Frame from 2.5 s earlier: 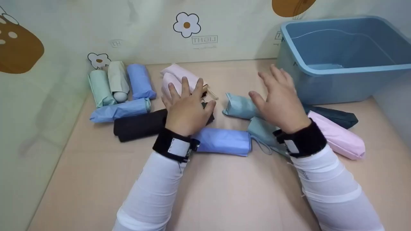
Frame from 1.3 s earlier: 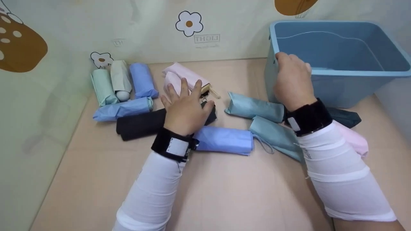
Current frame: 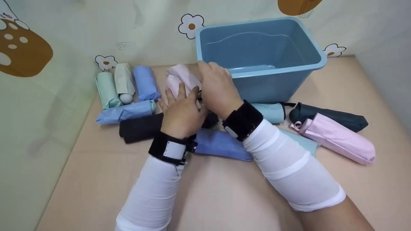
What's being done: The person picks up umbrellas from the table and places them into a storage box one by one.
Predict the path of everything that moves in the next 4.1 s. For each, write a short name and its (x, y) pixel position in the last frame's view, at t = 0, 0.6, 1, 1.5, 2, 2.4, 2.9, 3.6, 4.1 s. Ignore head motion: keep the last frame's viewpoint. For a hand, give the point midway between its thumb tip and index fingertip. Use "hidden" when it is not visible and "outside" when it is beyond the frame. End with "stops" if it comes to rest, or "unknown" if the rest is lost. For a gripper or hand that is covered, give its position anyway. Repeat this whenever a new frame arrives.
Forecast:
bright pink folded umbrella: (335, 138) (335, 138) (335, 138) (335, 138) (345, 143) (341, 141) (339, 141) (348, 108) (318, 33)
left hand: (200, 96) (207, 87) (227, 81) (236, 83) (225, 82) stops
right hand: (198, 74) (256, 73) (292, 88) (319, 109) (322, 133) (324, 137) (331, 145) (329, 110) (301, 41)

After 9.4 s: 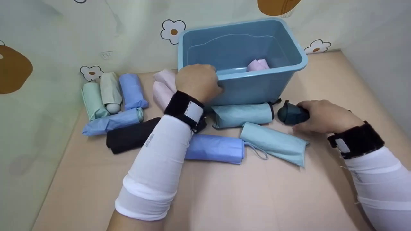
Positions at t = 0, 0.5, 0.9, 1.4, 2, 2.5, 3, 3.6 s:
dark green folded umbrella: (308, 116) (311, 115) (311, 115) (312, 115) (314, 115) (315, 115) (301, 105) (299, 82)
right hand: (292, 120) (298, 119) (298, 118) (290, 118) (284, 117) (287, 115) (292, 107) (290, 78)

